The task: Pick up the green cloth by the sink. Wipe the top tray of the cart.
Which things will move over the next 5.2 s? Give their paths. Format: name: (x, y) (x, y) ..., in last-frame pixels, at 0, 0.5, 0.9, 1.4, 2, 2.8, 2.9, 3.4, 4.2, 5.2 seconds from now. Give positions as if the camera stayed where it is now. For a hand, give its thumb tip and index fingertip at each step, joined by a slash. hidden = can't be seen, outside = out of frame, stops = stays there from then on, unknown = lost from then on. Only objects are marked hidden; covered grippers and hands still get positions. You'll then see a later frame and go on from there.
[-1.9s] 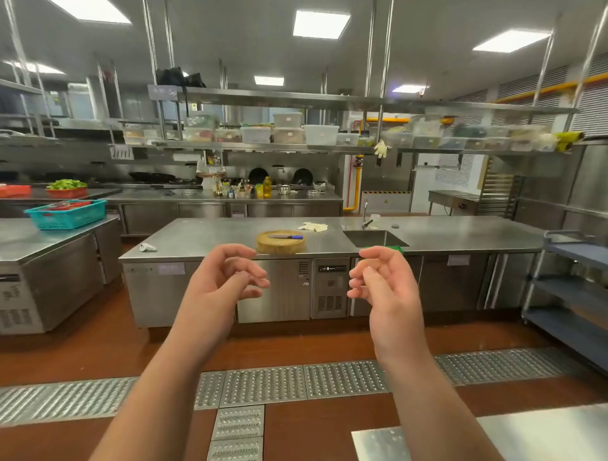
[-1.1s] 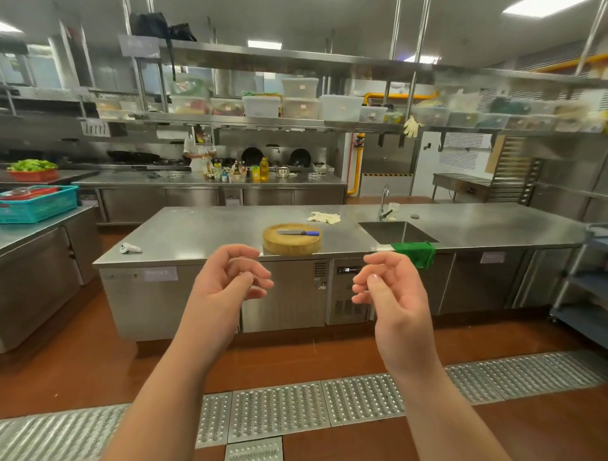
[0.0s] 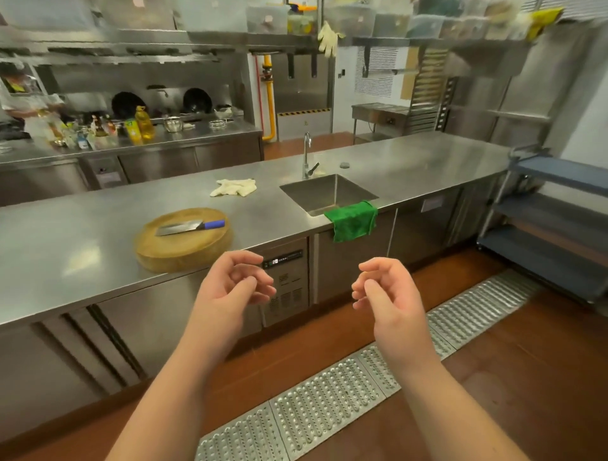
green cloth: (352, 221) (352, 221) (352, 221) (352, 221) (352, 221) (354, 213) (356, 208) (389, 185) (505, 174) (603, 190)
left hand: (248, 280)/(263, 264) (314, 201)/(322, 192) (358, 192)/(365, 184) (358, 185)/(362, 177) (335, 205)/(331, 205) (338, 203)/(338, 202) (338, 197)/(338, 196) (372, 171)/(374, 167) (477, 152)/(484, 150) (584, 163)/(591, 163)
right hand: (368, 281)/(359, 270) (384, 209)/(378, 201) (413, 192)/(410, 186) (404, 180)/(402, 175) (377, 192)/(374, 189) (369, 197)/(365, 196) (372, 192)/(369, 190) (408, 175)/(402, 168) (541, 173)/(538, 168) (606, 173)/(605, 178)

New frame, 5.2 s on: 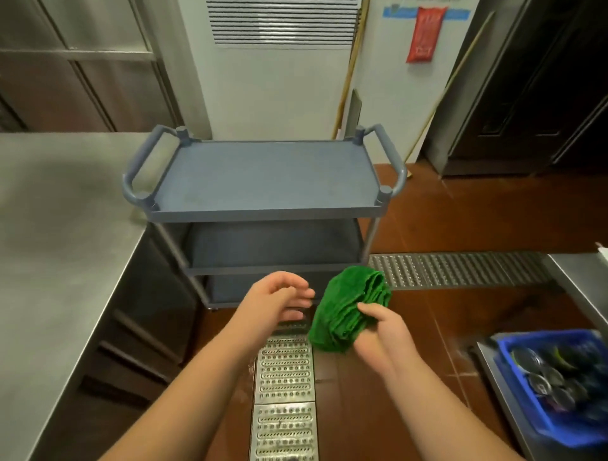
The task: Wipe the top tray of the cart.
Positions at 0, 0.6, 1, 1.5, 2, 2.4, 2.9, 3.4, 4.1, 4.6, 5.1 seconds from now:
green cloth: (349, 306) (367, 210) (348, 168) (358, 151) (349, 143) (347, 158) (308, 155) (245, 158) (239, 171) (311, 171) (356, 169)
left hand: (291, 293)/(305, 288) (297, 193)/(303, 185) (258, 165)/(262, 159) (274, 142)/(278, 138) (288, 135)/(293, 132) (266, 151)/(272, 147) (229, 164)/(235, 159) (198, 171)/(201, 166) (210, 172)/(206, 161) (264, 173)/(254, 166) (318, 171)/(304, 161)
right hand: (352, 309)/(343, 293) (391, 190)/(370, 191) (360, 149)/(351, 148) (360, 141)/(361, 129) (349, 135)/(350, 130) (328, 152)/(340, 140) (290, 152)/(295, 141) (231, 153)/(240, 140) (234, 168)/(228, 155) (308, 168)/(303, 154) (355, 169)/(351, 154)

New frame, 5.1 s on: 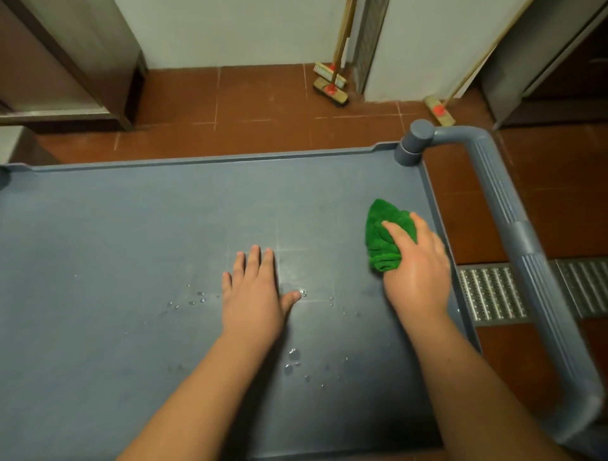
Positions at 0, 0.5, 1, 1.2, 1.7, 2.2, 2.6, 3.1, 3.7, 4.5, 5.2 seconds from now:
green cloth: (391, 238) (352, 248) (95, 280) outside (5, 298) (232, 261) (411, 254) (352, 265) (23, 307) outside (303, 326)
left hand: (300, 286)/(266, 247) (274, 285)/(251, 245) (34, 347)/(21, 314) outside outside (213, 314)/(201, 279) (293, 295)/(260, 272) (258, 296)/(250, 270) outside outside (240, 371)/(226, 315)
right hand: (392, 268)/(386, 225) (342, 273)/(341, 232) (90, 314)/(80, 265) outside (16, 320)/outside (238, 280)/(224, 246) (411, 285)/(404, 241) (343, 291)/(344, 248) (19, 346)/(7, 293) outside (312, 358)/(297, 309)

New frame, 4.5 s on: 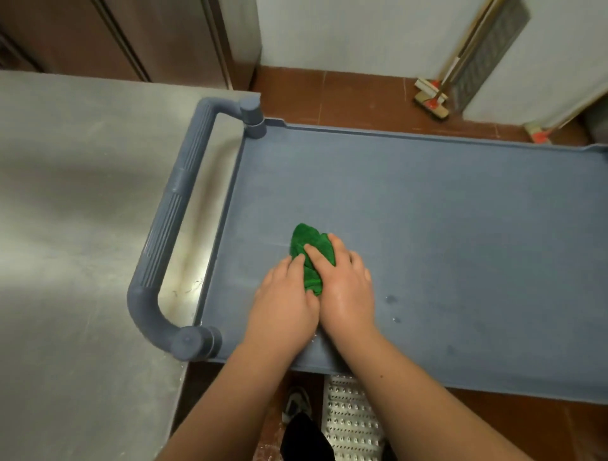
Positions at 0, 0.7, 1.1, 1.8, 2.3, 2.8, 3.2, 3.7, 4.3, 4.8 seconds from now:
green cloth: (315, 259) (573, 292) outside outside outside outside outside outside outside outside
left hand: (309, 291)/(302, 254) (513, 321)/(490, 272) (570, 305)/(539, 276) outside/(607, 289) outside/(605, 259) outside outside outside outside outside
right hand: (312, 276)/(307, 246) (579, 322)/(569, 276) outside outside outside outside outside outside outside outside

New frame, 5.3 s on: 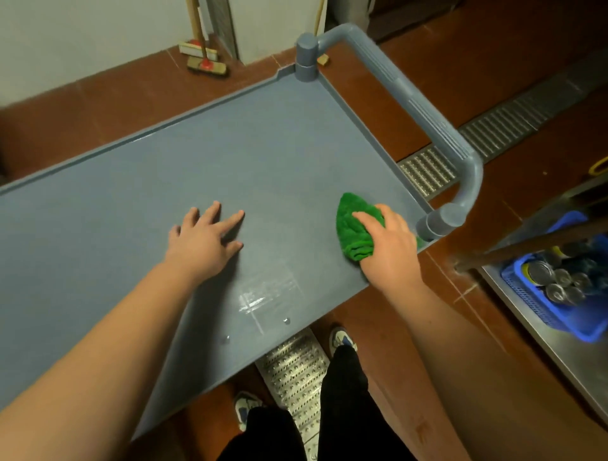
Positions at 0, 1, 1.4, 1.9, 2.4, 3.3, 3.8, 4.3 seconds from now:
green cloth: (364, 229) (325, 245) (242, 309) (304, 257) (178, 283) (239, 253) (191, 323) (27, 426)
left hand: (240, 240)/(240, 210) (237, 239)/(236, 209) (239, 239)/(237, 208) (216, 253)/(204, 217) (110, 313)/(87, 284) outside/(20, 340) (1, 405)/outside outside
right hand: (368, 260)/(355, 217) (336, 277)/(319, 231) (241, 345)/(223, 295) (308, 286)/(297, 240) (177, 317)/(165, 270) (251, 277)/(231, 239) (188, 353)/(190, 305) (36, 460)/(7, 405)

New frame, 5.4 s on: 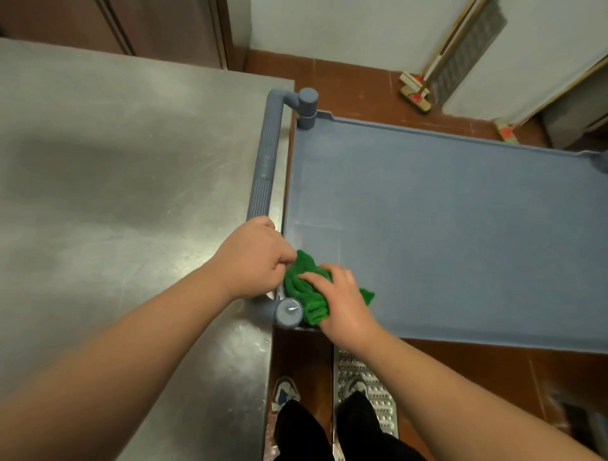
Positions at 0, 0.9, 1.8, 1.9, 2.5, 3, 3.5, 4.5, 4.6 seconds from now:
green cloth: (313, 288) (308, 287) (297, 337) (306, 322) (325, 311) (371, 319) (398, 329) (517, 323) (540, 319)
left hand: (276, 262)/(272, 266) (278, 254)/(273, 259) (280, 252)/(276, 258) (281, 253)/(276, 259) (282, 251)/(278, 260) (285, 254)/(281, 263) (364, 293)/(362, 287) (487, 298)/(483, 286) (482, 294)/(478, 284)
right hand: (317, 313)/(301, 273) (316, 299)/(286, 279) (298, 371)/(277, 331) (312, 348)/(298, 309) (322, 328)/(309, 302) (378, 330)/(354, 304) (395, 345)/(385, 316) (525, 339)/(508, 309) (549, 338)/(533, 307)

